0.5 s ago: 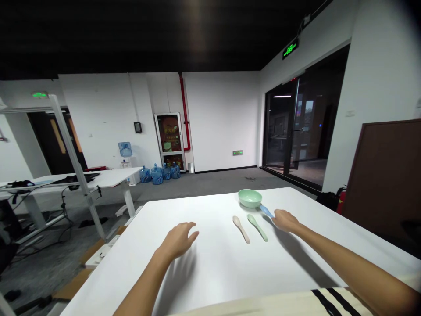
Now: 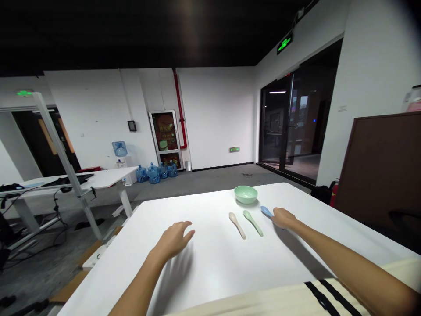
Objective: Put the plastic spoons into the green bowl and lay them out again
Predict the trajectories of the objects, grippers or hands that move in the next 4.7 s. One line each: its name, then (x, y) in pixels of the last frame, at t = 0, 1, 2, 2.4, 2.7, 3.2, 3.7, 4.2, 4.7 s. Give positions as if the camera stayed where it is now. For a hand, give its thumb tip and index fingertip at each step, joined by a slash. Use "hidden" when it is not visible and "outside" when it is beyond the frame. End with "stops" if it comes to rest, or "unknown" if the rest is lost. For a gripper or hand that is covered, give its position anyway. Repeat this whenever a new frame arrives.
beige plastic spoon: (237, 225) (237, 225) (237, 225) (237, 225) (237, 225) (237, 225) (232, 218) (243, 192) (246, 196)
right hand: (275, 219)/(276, 220) (264, 206)/(269, 208) (259, 218)/(262, 207) (259, 218)/(262, 208) (259, 218)/(262, 209) (237, 224)/(245, 225) (235, 221)/(240, 225) (246, 195)/(249, 197) (247, 196)/(251, 197)

